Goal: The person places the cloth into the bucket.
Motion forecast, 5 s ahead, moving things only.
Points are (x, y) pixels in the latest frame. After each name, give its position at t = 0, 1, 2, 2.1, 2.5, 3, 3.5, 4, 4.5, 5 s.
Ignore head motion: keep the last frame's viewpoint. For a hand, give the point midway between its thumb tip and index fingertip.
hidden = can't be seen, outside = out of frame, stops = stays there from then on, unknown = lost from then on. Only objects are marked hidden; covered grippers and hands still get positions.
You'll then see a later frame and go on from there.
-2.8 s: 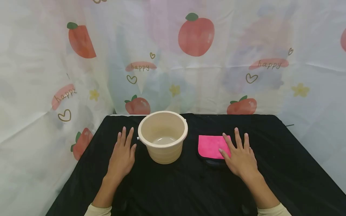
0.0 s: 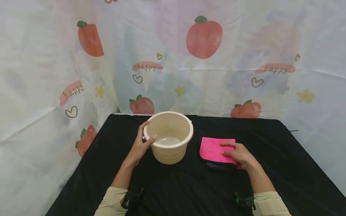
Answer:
pink cloth with black trim: (218, 152) (220, 142) (227, 125) (228, 123) (221, 116) (203, 114) (187, 111) (175, 115) (178, 119) (178, 122)
right hand: (227, 147) (229, 133) (241, 117) (243, 115) (236, 107) (219, 104) (203, 100) (192, 105) (191, 109) (187, 112)

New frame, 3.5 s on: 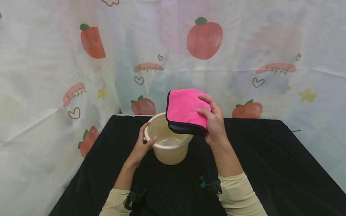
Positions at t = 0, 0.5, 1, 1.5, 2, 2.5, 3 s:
pink cloth with black trim: (188, 111) (176, 115) (179, 119) (179, 122) (177, 124) (176, 127) (174, 128)
right hand: (204, 101) (192, 105) (191, 109) (187, 113) (185, 115) (183, 118) (179, 121)

